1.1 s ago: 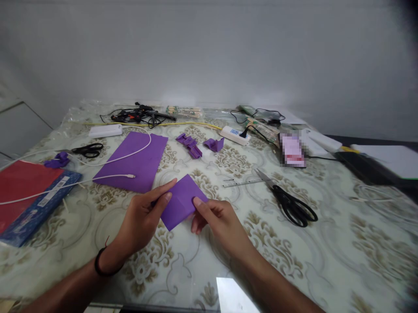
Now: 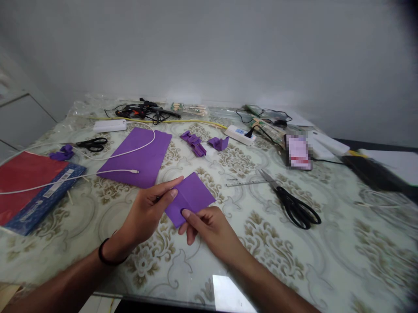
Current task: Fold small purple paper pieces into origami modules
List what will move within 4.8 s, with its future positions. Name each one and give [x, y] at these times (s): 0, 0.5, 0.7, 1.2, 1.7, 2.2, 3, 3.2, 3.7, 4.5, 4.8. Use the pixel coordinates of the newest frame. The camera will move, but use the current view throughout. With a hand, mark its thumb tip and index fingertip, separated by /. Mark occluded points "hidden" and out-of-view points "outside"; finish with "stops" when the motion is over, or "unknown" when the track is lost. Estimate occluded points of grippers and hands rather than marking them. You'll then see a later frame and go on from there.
small folded purple paper: [189, 198] [189, 197] [190, 195] [190, 196] [189, 199] [199, 212] [193, 225] [188, 222] [188, 211] [192, 224] [189, 224]
left hand: [176, 189]/[183, 177] [177, 189]/[182, 177] [177, 188]/[182, 176] [175, 189]/[181, 176] [179, 193]/[182, 181] [191, 209]/[190, 213] [188, 208]/[190, 216] [184, 204]/[186, 211] [181, 197]/[181, 203] [187, 207]/[189, 209] [185, 209]/[187, 214]
right hand: [180, 208]/[177, 232] [171, 215]/[174, 238] [172, 217]/[177, 237] [180, 210]/[177, 235] [197, 197]/[190, 222] [204, 189]/[204, 205] [194, 208]/[194, 212] [201, 211]/[200, 213] [202, 198]/[201, 198] [197, 208]/[194, 212] [200, 210]/[201, 217]

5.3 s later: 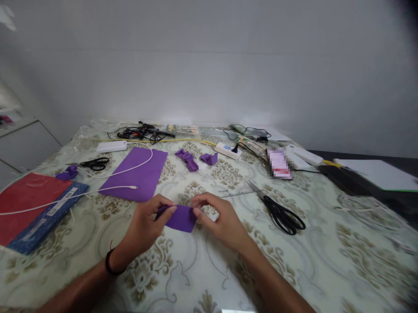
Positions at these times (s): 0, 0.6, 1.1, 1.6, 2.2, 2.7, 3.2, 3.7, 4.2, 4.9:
small folded purple paper: [180, 218] [184, 230] [185, 229] [177, 228] [170, 216] [174, 209] [181, 213] [187, 215] [187, 225] [186, 228]
left hand: [173, 207]/[174, 209] [173, 220]/[176, 225] [180, 217]/[183, 216] [175, 214]/[176, 219] [168, 198]/[167, 205] [166, 195]/[174, 202] [174, 209]/[170, 212] [175, 208]/[167, 210] [174, 213]/[186, 208] [177, 219]/[183, 215]
right hand: [196, 207]/[192, 207] [190, 220]/[189, 228] [192, 220]/[191, 227] [193, 215]/[189, 220] [185, 227]/[177, 215] [189, 217]/[193, 221] [194, 207]/[198, 211] [192, 209]/[186, 208] [194, 214]/[187, 211] [192, 212]/[188, 213]

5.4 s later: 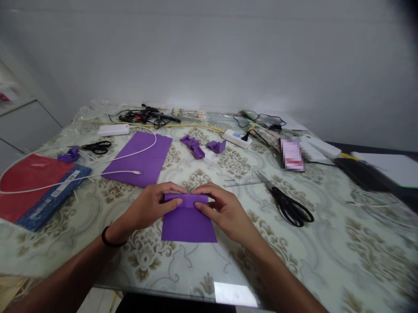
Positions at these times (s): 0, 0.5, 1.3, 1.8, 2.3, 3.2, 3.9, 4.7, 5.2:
small folded purple paper: [187, 218] [189, 220] [192, 219] [192, 220] [187, 227] [192, 220] [183, 226] [189, 216] [192, 208]
left hand: [181, 201]/[187, 195] [183, 205]/[189, 197] [180, 200]/[178, 202] [180, 203]/[178, 202] [182, 210]/[185, 205] [177, 201]/[178, 202] [185, 210]/[173, 217] [182, 203]/[189, 196] [182, 201]/[187, 194]
right hand: [195, 202]/[190, 195] [193, 204]/[189, 197] [196, 202]/[191, 195] [195, 202]/[191, 196] [192, 207]/[187, 201] [197, 203]/[193, 195] [197, 201]/[191, 195] [196, 202]/[193, 196] [207, 197]/[196, 195]

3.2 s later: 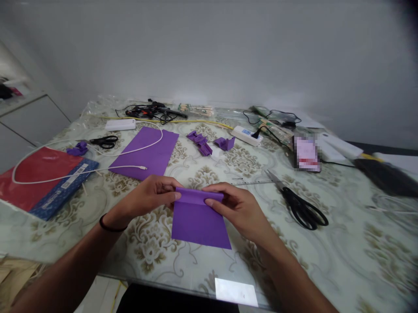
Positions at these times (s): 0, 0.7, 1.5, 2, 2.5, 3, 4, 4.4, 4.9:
small folded purple paper: [199, 217] [190, 223] [195, 213] [199, 205] [191, 196] [191, 202] [183, 190] [190, 191] [195, 198]
left hand: [183, 198]/[184, 199] [192, 207]/[179, 214] [189, 200]/[196, 193] [189, 198]/[194, 190] [192, 198]/[190, 181] [196, 206]/[191, 203] [179, 178]/[175, 165] [186, 185]/[180, 165] [188, 191]/[185, 173]
right hand: [204, 200]/[200, 192] [205, 198]/[198, 192] [203, 199]/[200, 193] [215, 194]/[204, 192] [197, 204]/[205, 197] [194, 209]/[205, 207] [195, 206]/[198, 189] [205, 195]/[206, 179] [222, 188]/[212, 182]

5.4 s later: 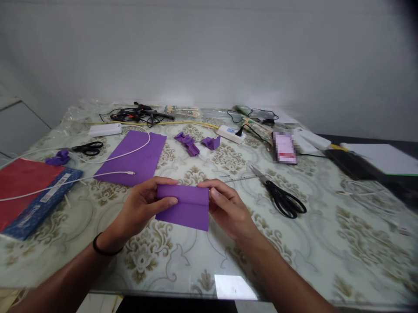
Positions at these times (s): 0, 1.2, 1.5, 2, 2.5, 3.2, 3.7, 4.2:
small folded purple paper: [184, 205] [183, 202] [183, 200] [182, 202] [182, 201] [183, 205] [178, 198] [183, 204]
left hand: [178, 200]/[177, 184] [179, 198]/[180, 187] [181, 199]/[175, 181] [180, 199]/[170, 182] [180, 200]/[175, 199] [179, 202]/[182, 194] [173, 194]/[171, 186] [179, 202]/[181, 192]
right hand: [209, 189]/[199, 186] [184, 202]/[184, 200] [184, 199]/[183, 198] [182, 199]/[181, 200] [185, 198]/[185, 199] [180, 205]/[182, 200] [191, 198]/[188, 181] [184, 206]/[185, 189]

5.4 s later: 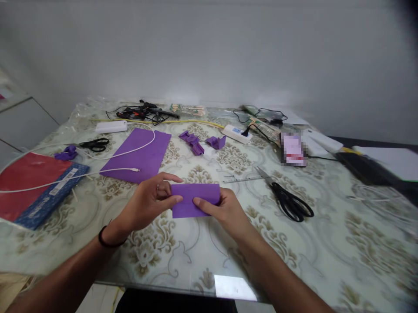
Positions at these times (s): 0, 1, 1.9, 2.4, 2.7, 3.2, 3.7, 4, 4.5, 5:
small folded purple paper: [194, 199] [184, 208] [191, 221] [187, 209] [188, 210] [186, 204] [183, 201] [185, 203] [193, 205] [191, 206]
left hand: [182, 197]/[181, 184] [184, 208]/[182, 216] [185, 207]/[180, 219] [185, 203]/[169, 214] [184, 206]/[173, 216] [186, 207]/[183, 213] [184, 202]/[177, 210] [185, 205]/[182, 209] [183, 204]/[178, 210] [187, 211]/[182, 211]
right hand: [192, 200]/[193, 200] [189, 207]/[190, 209] [193, 201]/[191, 204] [192, 198]/[192, 203] [190, 201]/[190, 204] [190, 207]/[189, 208] [200, 201]/[208, 205] [192, 206]/[195, 207] [191, 207]/[197, 207] [190, 210]/[199, 209]

